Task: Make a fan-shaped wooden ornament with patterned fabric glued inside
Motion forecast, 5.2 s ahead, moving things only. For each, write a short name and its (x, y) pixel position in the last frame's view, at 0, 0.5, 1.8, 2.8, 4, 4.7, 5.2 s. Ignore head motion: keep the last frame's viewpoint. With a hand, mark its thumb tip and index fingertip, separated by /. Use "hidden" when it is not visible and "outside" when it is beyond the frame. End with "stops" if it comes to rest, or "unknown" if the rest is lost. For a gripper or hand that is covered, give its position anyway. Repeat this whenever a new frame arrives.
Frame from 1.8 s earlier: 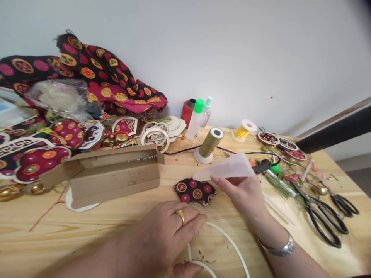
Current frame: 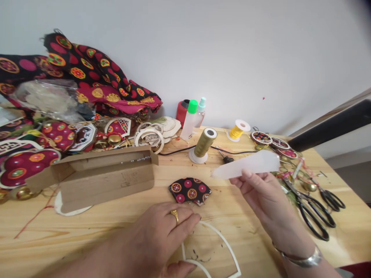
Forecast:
translucent plastic glue bottle: (247, 164) (237, 174) (241, 178) (246, 174) (231, 185) (233, 188) (233, 188)
left hand: (191, 261)/(203, 222) (190, 259)/(203, 222) (185, 254)/(201, 220) (189, 256)/(201, 219) (190, 263)/(205, 228) stops
right hand: (242, 169)/(240, 172) (228, 179)/(228, 178) (229, 186)/(232, 181) (239, 181)/(239, 179) (221, 197)/(221, 189) (221, 201)/(223, 194) (222, 199)/(223, 192)

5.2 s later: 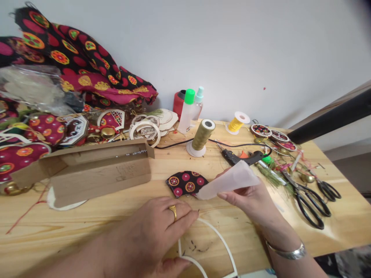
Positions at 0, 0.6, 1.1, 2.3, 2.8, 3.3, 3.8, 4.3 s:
translucent plastic glue bottle: (231, 180) (231, 180) (239, 173) (212, 173) (206, 178) (210, 174) (206, 182) (207, 179)
fan-shaped wooden frame: (203, 247) (203, 247) (204, 253) (202, 257) stops
left hand: (185, 253)/(204, 220) (186, 255)/(202, 222) (190, 264)/(204, 226) (196, 273)/(207, 234) (194, 272)/(207, 234) (191, 269)/(208, 235) stops
right hand: (219, 192)/(221, 184) (219, 193)/(221, 187) (232, 183)/(231, 176) (204, 182)/(203, 177) (194, 192)/(196, 183) (199, 187)/(200, 182) (193, 198)/(193, 188) (195, 192)/(197, 184)

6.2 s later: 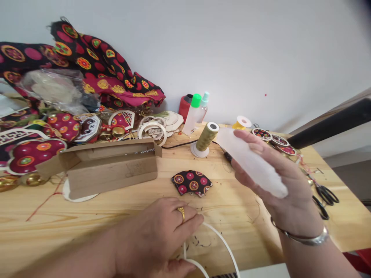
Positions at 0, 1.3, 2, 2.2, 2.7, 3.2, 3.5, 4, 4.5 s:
translucent plastic glue bottle: (250, 161) (226, 118) stops
fan-shaped wooden frame: (206, 249) (209, 229) (193, 177) (196, 179) (194, 181) stops
left hand: (196, 257)/(209, 225) (191, 239)/(205, 203) (184, 186)/(181, 165) (188, 189)/(186, 166) (183, 191)/(185, 169) (185, 194)/(179, 169) (183, 193)/(181, 171) stops
right hand: (249, 145)/(239, 132) (216, 117)/(221, 115) (210, 180)/(208, 165) (207, 195)/(207, 166) (204, 192)/(208, 178) (203, 190)/(207, 179) (202, 191)/(205, 178) (201, 192)/(205, 181) (200, 193)/(204, 182)

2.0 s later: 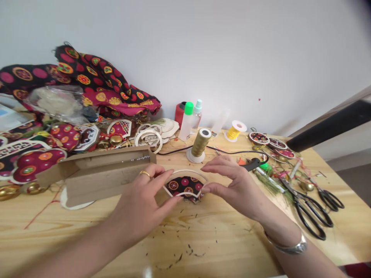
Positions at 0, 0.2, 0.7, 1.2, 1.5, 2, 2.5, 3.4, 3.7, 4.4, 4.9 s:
left hand: (177, 193)/(175, 172) (181, 196)/(179, 173) (177, 199)/(179, 175) (179, 202)/(173, 176) (177, 201)/(175, 178) (176, 199)/(175, 178) stops
right hand: (201, 186)/(200, 172) (199, 202)/(200, 172) (197, 199)/(202, 185) (197, 197)/(202, 185) (196, 198)/(200, 185) (195, 199)/(199, 187) (194, 200)/(198, 188) (195, 199)/(198, 188) (195, 199)/(198, 187) (194, 199)/(197, 187) (194, 200)/(199, 190)

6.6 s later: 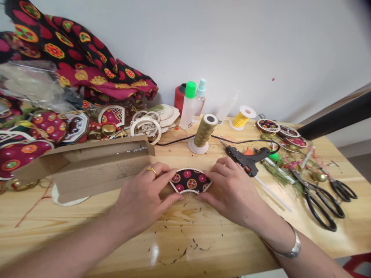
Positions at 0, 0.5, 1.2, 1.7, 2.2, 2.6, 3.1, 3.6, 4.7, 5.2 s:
left hand: (179, 192)/(178, 172) (177, 187)/(178, 168) (178, 188)/(182, 172) (179, 187)/(183, 170) (179, 187)/(182, 171) (179, 188)/(182, 171) (179, 188)/(182, 171) (178, 188)/(181, 171) (178, 189)/(182, 171) (178, 190)/(178, 163)
right hand: (198, 192)/(202, 181) (198, 193)/(202, 182) (198, 192)/(202, 183) (197, 194)/(202, 175) (198, 191)/(197, 175) stops

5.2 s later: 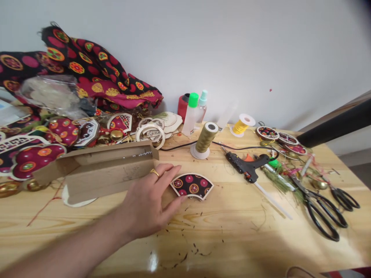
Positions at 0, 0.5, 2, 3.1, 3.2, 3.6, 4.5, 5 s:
left hand: (180, 193)/(181, 167) (182, 197)/(181, 168) (180, 196)/(182, 168) (179, 195)/(183, 169) (179, 195)/(182, 169) (182, 198)/(182, 170) (182, 195)/(185, 177) (183, 195)/(186, 177)

